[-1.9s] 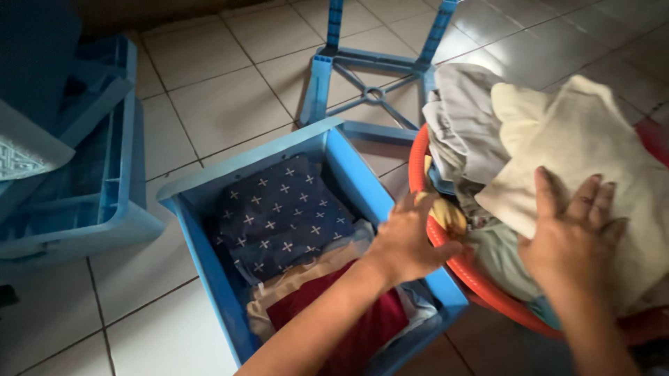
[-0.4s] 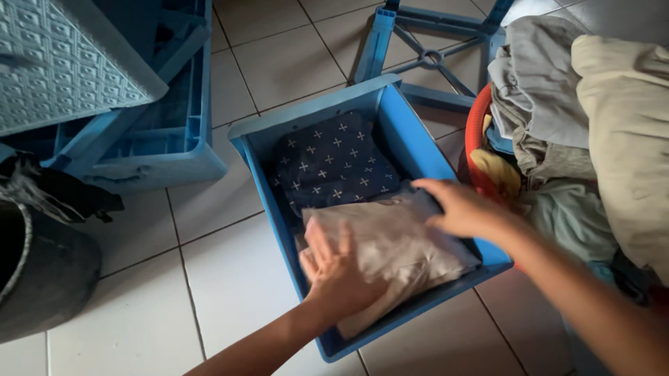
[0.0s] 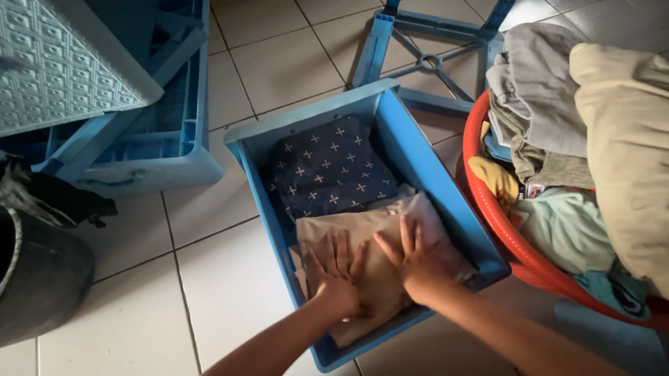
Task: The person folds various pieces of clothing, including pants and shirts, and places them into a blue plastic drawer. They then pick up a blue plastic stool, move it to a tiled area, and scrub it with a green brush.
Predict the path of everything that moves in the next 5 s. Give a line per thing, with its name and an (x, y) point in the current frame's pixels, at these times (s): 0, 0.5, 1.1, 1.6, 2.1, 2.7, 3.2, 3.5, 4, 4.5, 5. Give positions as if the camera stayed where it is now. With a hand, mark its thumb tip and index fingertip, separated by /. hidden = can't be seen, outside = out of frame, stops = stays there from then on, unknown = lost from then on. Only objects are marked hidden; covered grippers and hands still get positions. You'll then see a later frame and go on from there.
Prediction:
beige folded garment: (376, 261) (380, 271) (380, 271) (380, 271) (380, 271) (380, 271) (380, 271) (380, 271) (380, 271) (385, 275) (378, 275)
cream ruffled garment: (627, 157) (665, 143) (668, 155) outside (313, 110) (339, 159) (338, 167) stops
left hand: (375, 317)/(361, 241) (507, 283)/(461, 195) (498, 248)/(472, 211) (444, 144)/(486, 184) (232, 117)/(283, 112) (334, 183)/(322, 141) (339, 200)/(311, 154) (341, 204)/(307, 152) (338, 208)/(307, 152) (364, 258)/(338, 184) (362, 271)/(341, 195)
right hand: (405, 276)/(375, 235) (570, 181)/(651, 104) (626, 186)/outside outside (425, 102)/(375, 95) (367, 176)/(357, 150) (345, 161)/(342, 133) (349, 153)/(351, 128) (345, 152)/(347, 125) (388, 264)/(369, 195) (375, 263)/(364, 206)

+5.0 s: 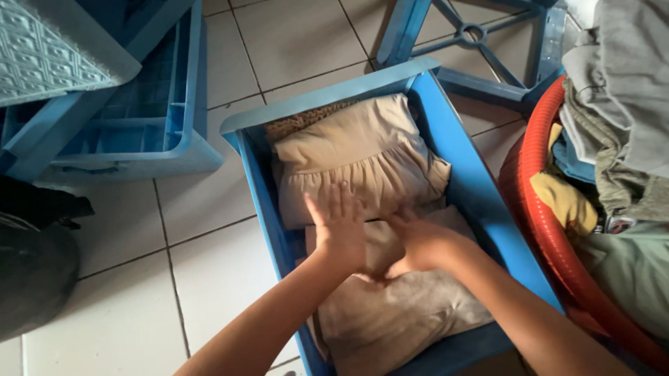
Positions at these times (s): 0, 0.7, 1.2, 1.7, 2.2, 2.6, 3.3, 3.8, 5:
beige folded garment: (395, 292) (387, 280) stops
left hand: (378, 289)/(357, 196) (467, 226)/(462, 218) outside outside outside outside outside outside outside
right hand: (393, 281)/(383, 210) (518, 226)/(494, 216) outside outside outside outside outside outside outside

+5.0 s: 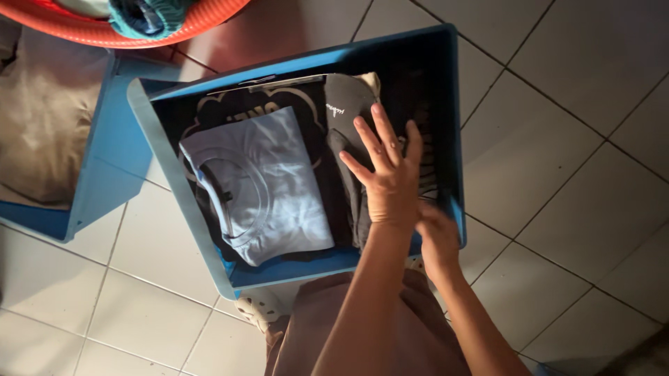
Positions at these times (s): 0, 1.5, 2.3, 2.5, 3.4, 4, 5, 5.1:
stack of clothes topped by black item with white script: (355, 146) (319, 137) (341, 141) (341, 141) (341, 141) (341, 141) (407, 142) (407, 140)
cream garment with black print: (426, 172) (391, 142) (452, 178) (224, 192) outside (46, 106) (36, 109) (36, 109)
left hand: (397, 146)/(402, 119) (333, 165)/(283, 108) (348, 181)/(364, 188) (203, 239)/(260, 211) (62, 182)/outside (119, 168)/(26, 135) (398, 205)/(388, 177) (416, 199)/(402, 176)
right hand: (418, 219)/(410, 205) (399, 187)/(406, 148) (468, 282)/(476, 211) (172, 274)/(224, 210) (79, 147)/(36, 97) (97, 143)/(26, 74) (434, 193)/(461, 188) (428, 197)/(441, 210)

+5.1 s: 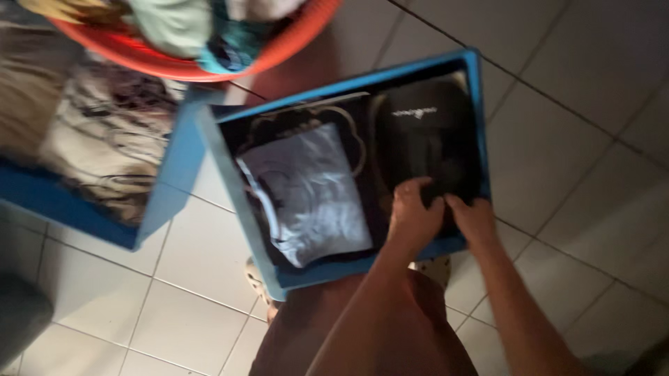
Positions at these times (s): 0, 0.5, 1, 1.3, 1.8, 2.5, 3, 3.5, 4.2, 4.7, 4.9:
stack of clothes topped by black item with white script: (426, 148) (419, 142) (392, 139) (399, 137) (394, 140) (387, 141) (389, 139) (387, 144) (381, 146) (357, 156) (374, 170)
folded clothes bundle with tan ribbed top: hidden hidden hidden hidden hidden (433, 146) (425, 138) (427, 144) (430, 140) (568, 187) (646, 180)
left hand: (441, 200)/(426, 180) (462, 180)/(426, 164) (417, 172)/(372, 149) (436, 166)/(370, 150) (419, 170)/(369, 150) (402, 172)/(361, 145) (401, 176)/(365, 155) (399, 178)/(363, 157) (390, 182)/(349, 161) (378, 207)/(318, 182) (423, 201)/(368, 159)
right hand: (449, 199)/(460, 211) (427, 187)/(459, 181) (437, 200)/(451, 181) (403, 199)/(413, 189) (423, 183)/(446, 165) (435, 199)/(445, 183) (407, 180)/(418, 183) (409, 184)/(422, 187) (414, 190)/(439, 155) (588, 232)/(624, 207) (654, 245)/outside

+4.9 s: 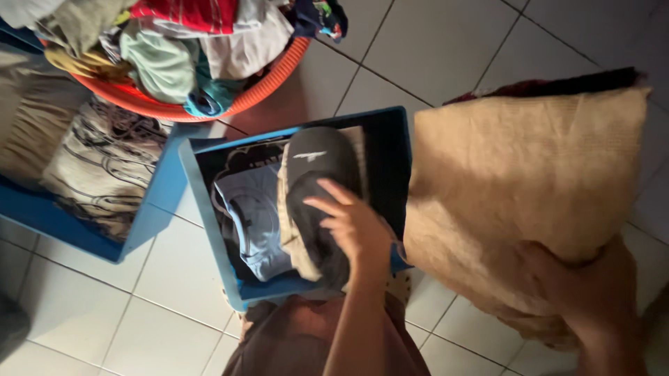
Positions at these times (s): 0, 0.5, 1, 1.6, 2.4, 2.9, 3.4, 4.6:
stack of clothes topped by black item with white script: (324, 193) (358, 203) (278, 201) (112, 197) hidden hidden hidden (313, 179)
folded clothes bundle with tan ribbed top: (523, 204) (496, 227) (282, 231) (48, 90) (89, 122) (91, 121) (58, 120) (64, 137)
left hand: (371, 221)/(323, 185) (357, 223)/(339, 212) (186, 257)/(208, 216) outside (53, 166)/outside (23, 147)/outside (10, 163)/outside (230, 224)/(238, 197)
right hand: (526, 253)/(557, 231) (509, 271)/(534, 249) (229, 286)/(273, 247) (26, 137)/(31, 127) (10, 150)/outside (21, 135)/outside (123, 133)/(136, 134) (331, 216)/(334, 201)

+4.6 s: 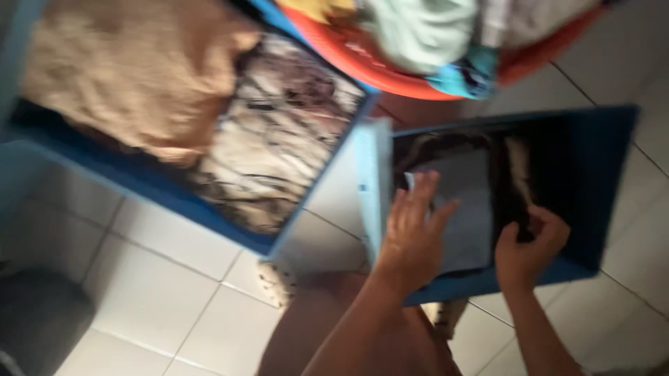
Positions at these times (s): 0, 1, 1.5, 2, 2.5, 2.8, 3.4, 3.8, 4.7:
stack of clothes topped by black item with white script: (521, 183) (537, 197) (521, 181) (550, 183) (528, 174) (519, 172) (525, 191) stops
left hand: (434, 233)/(448, 201) (510, 220)/(482, 198) (481, 188)/(467, 185) (501, 177)/(521, 172) (504, 206)/(505, 176) (499, 209)/(504, 181) (429, 207)/(414, 186) (434, 216)/(417, 187) (338, 226)/(339, 212)
right hand: (514, 224)/(531, 209) (539, 196)/(557, 182) (510, 223)/(530, 182) (515, 237)/(560, 196) (495, 229)/(507, 188) (485, 218)/(486, 198) (432, 225)/(429, 199) (434, 222)/(432, 190) (373, 220)/(370, 192)

